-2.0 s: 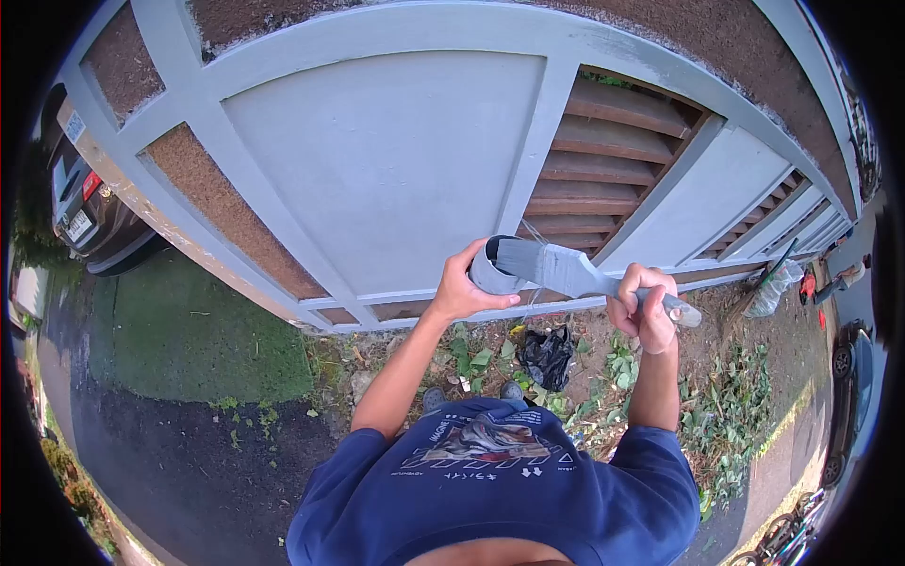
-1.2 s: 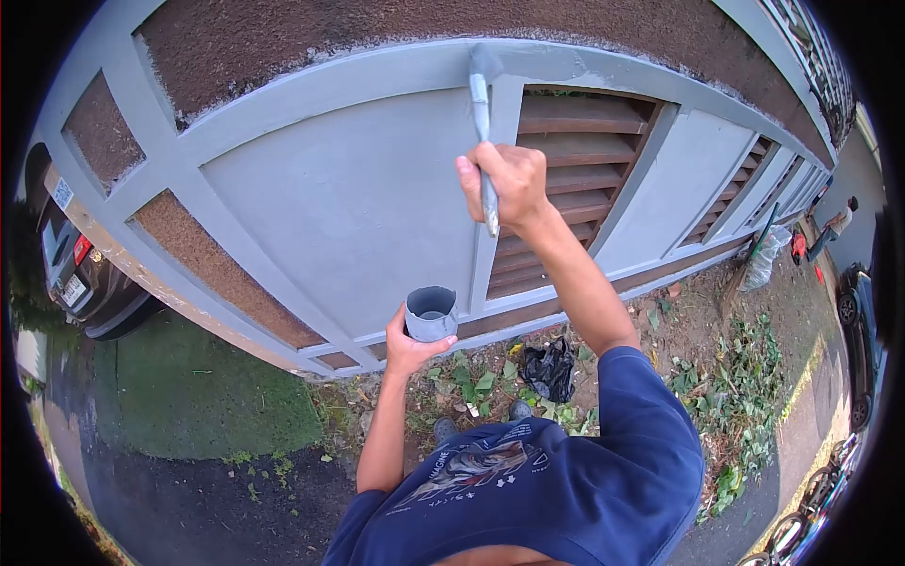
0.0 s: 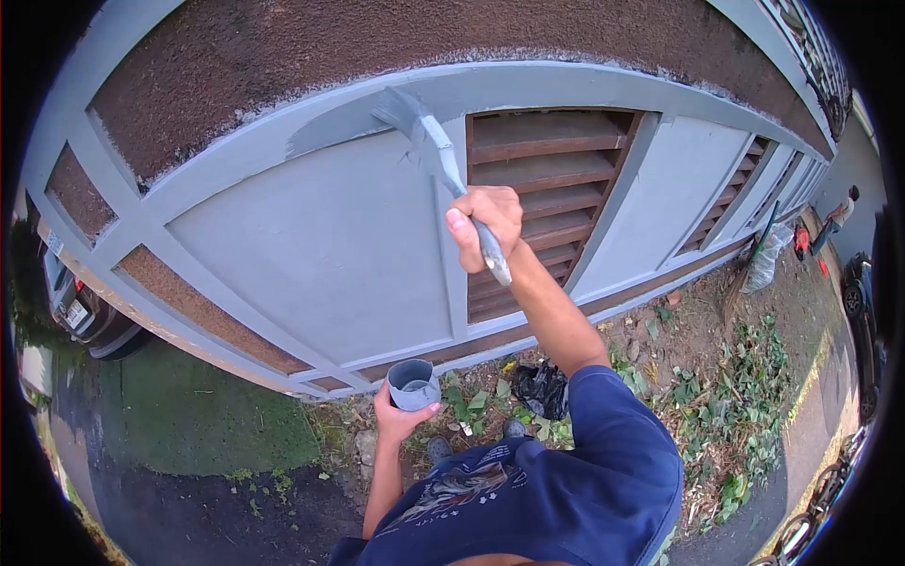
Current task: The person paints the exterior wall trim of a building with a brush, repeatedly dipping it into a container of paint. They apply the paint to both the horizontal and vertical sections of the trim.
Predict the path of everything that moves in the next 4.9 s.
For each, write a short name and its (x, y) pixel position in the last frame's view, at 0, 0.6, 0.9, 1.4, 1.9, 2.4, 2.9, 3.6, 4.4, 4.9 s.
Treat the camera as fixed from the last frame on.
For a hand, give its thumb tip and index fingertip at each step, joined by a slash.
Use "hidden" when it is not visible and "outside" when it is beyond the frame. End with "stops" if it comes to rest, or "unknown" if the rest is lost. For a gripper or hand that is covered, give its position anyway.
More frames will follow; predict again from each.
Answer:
gray paintbrush: (447, 170) (603, 149) (588, 168) (661, 141) (502, 143) (570, 154) (433, 147) (199, 236) (247, 207) (502, 147)
gray paint cup: (413, 385) (452, 380) (442, 378) (463, 374) (432, 385) (434, 385) (392, 401) (330, 423) (326, 424) (332, 416)
left hand: (438, 406)/(414, 372) (477, 400)/(452, 367) (466, 398)/(441, 367) (488, 394)/(463, 363) (455, 404)/(429, 375) (457, 405)/(435, 373) (416, 422)/(392, 388) (356, 440)/(332, 408) (352, 437)/(326, 410) (358, 431)/(330, 401)
right hand: (452, 210)/(459, 222) (591, 169)/(588, 181) (594, 204)/(595, 215) (651, 149)/(650, 161) (509, 185)/(518, 195) (567, 179)/(576, 151) (451, 184)/(442, 157) (220, 262)/(206, 240) (263, 246)/(245, 223) (525, 163)/(515, 140)

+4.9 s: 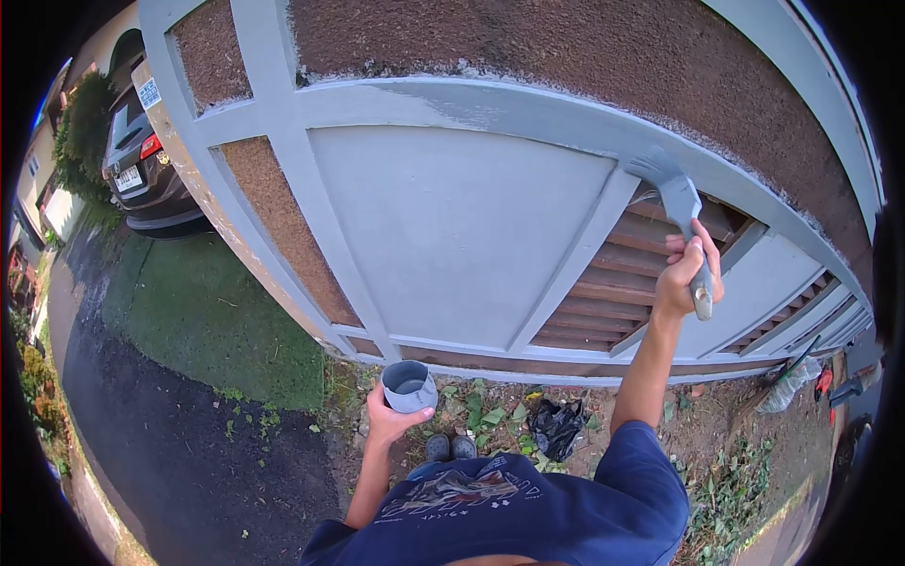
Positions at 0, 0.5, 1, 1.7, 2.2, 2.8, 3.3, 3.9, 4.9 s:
gray paintbrush: (686, 219) (497, 186) (697, 242) (652, 227) (552, 235) (610, 231) (657, 236) (652, 228) (627, 225)
gray paint cup: (409, 388) (384, 389) (387, 379) (398, 381) (409, 384) (421, 382) (428, 384) (424, 390) (418, 384)
left hand: (433, 411)/(411, 372) (403, 410)/(385, 372) (404, 403)/(392, 366) (414, 404)/(402, 368) (426, 410)/(412, 370) (439, 408)/(425, 368) (444, 409)/(432, 372) (440, 415)/(427, 380) (438, 410)/(423, 373)
right hand: (698, 240)/(696, 218) (504, 223)/(503, 202) (693, 266)/(694, 246) (651, 275)/(654, 254) (563, 281)/(566, 255) (605, 277)/(614, 258) (655, 276)/(660, 263) (649, 265)/(651, 252) (630, 270)/(633, 260)

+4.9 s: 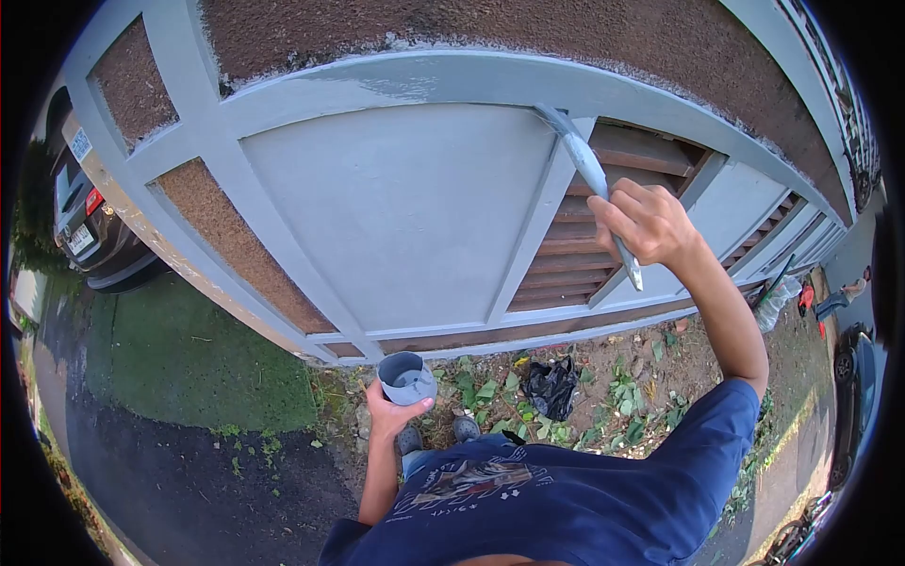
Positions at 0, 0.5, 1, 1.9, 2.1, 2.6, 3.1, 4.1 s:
gray paintbrush: (590, 173) (570, 168) (687, 163) (525, 142) (658, 142) (550, 123) (480, 134) (529, 165)
gray paint cup: (406, 378) (402, 385) (423, 378) (458, 386) (454, 382) (389, 382) (351, 386) (290, 390)
left hand: (432, 400)/(409, 365) (426, 405)/(403, 372) (447, 398)/(423, 364) (483, 406)/(456, 372) (478, 403)/(454, 368) (411, 409)/(392, 368) unknown
right hand: (601, 217)/(603, 207) (577, 208)/(579, 196) (693, 180)/(690, 173) (537, 176)/(531, 157) (667, 173)/(671, 153) (542, 160)/(553, 129) (494, 174)/(500, 142) (542, 189)/(549, 162)

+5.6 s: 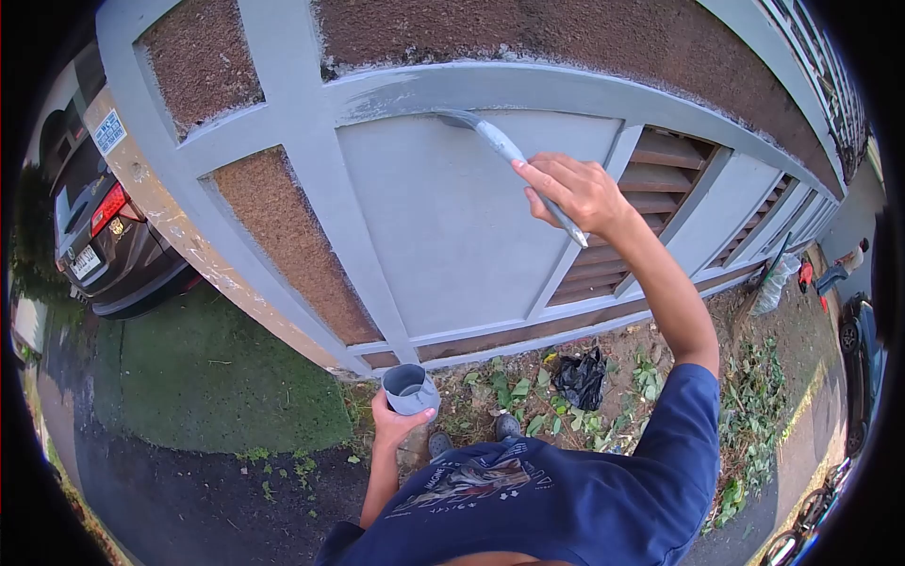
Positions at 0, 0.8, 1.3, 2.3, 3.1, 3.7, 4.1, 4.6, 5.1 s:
gray paintbrush: (513, 158) (566, 162) (540, 166) (446, 154) (715, 166) (343, 172) (530, 138) (334, 173) (468, 156)
gray paint cup: (410, 389) (432, 380) (435, 372) (444, 374) (479, 363) (385, 401) (356, 406) (341, 417) (350, 406)
left hand: (433, 411)/(410, 377) (455, 399)/(433, 369) (459, 393)/(436, 361) (467, 394)/(445, 362) (503, 384)/(477, 351) (412, 419)/(386, 385) (380, 427)/(356, 392) (366, 436)/(342, 405) (373, 428)/(351, 393)
right hand: (533, 186)/(517, 161) (587, 188)/(570, 167) (559, 187)/(541, 166) (454, 180)/(442, 162) (715, 174)/(720, 167) (353, 205)/(351, 173) (530, 170)/(540, 148) (351, 198)/(348, 175) (473, 179)/(479, 157)

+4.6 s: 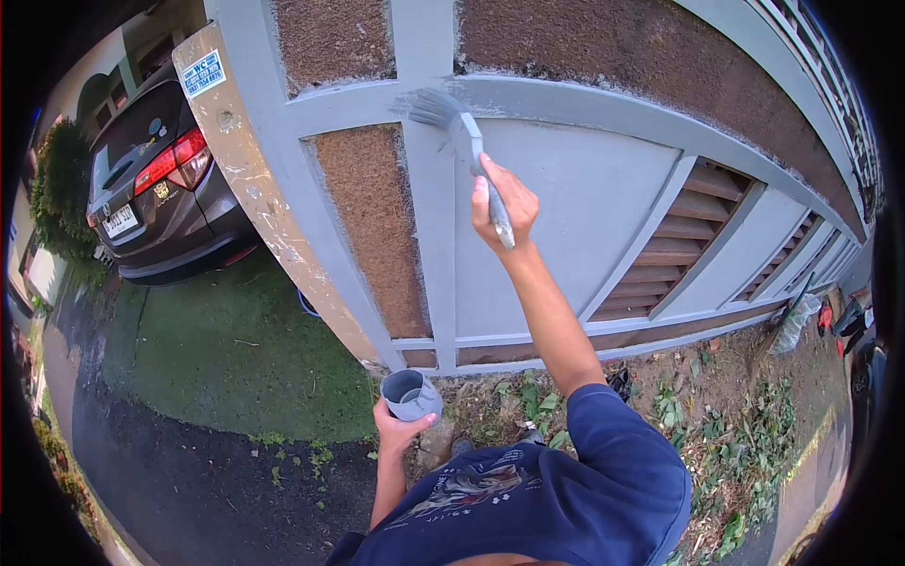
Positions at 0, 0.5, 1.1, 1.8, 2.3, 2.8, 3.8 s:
gray paintbrush: (471, 153) (580, 161) (631, 172) (484, 170) (699, 189) (641, 162) (739, 179)
gray paint cup: (410, 395) (422, 384) (424, 388) (424, 395) (458, 374) (513, 368) (593, 343)
left hand: (435, 414)/(411, 383) (444, 406)/(423, 371) (447, 408)/(427, 374) (446, 415)/(423, 383) (480, 393)/(457, 362) (537, 386)/(510, 357) (611, 363)/(589, 330)
right hand: (483, 178)/(485, 157) (582, 180)/(588, 163) (635, 191)/(635, 175) (497, 191)/(496, 174) (702, 204)/(705, 194) (647, 181)/(652, 168) (742, 195)/(746, 186)

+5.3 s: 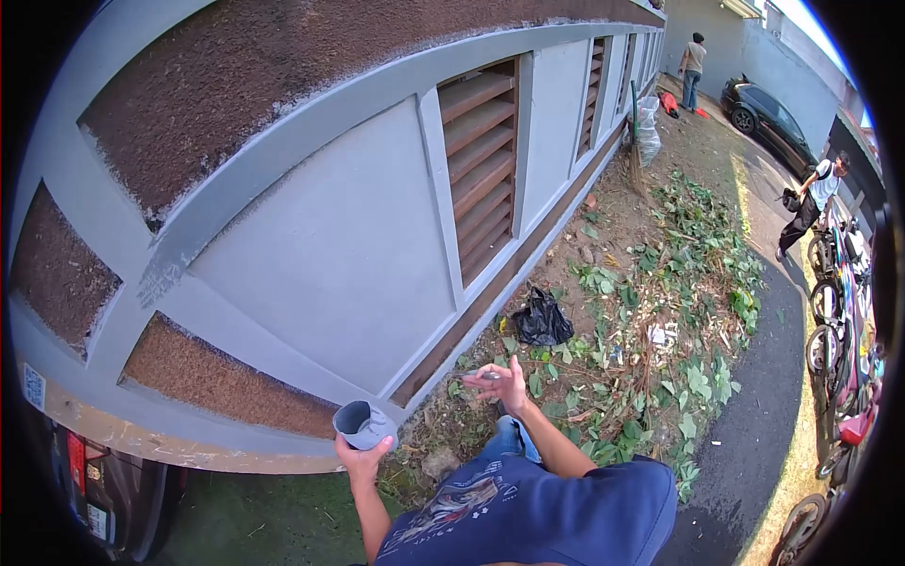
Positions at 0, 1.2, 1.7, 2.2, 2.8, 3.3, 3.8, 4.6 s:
gray paintbrush: (484, 376) (397, 476) (359, 481) (345, 479) (317, 495) (322, 513) (326, 507) (354, 475)
gray paint cup: (363, 426) (395, 455) (367, 462) (361, 462) (354, 464) (352, 469) (351, 476) (352, 481)
left hand: (388, 437)/(355, 412) (416, 468)/(386, 432) (394, 473)/(355, 440) (391, 472)/(350, 437) (380, 477)/(338, 446) (378, 483)/(335, 450) (376, 487)/(335, 457) (379, 494)/(346, 460)
right hand: (513, 354)/(479, 377) (447, 467)/(448, 467) (391, 470)/(395, 466) (326, 492)/(352, 491) (315, 494)/(352, 494) (323, 522)/(352, 519) (319, 489)/(353, 484) (350, 404)/(385, 427)

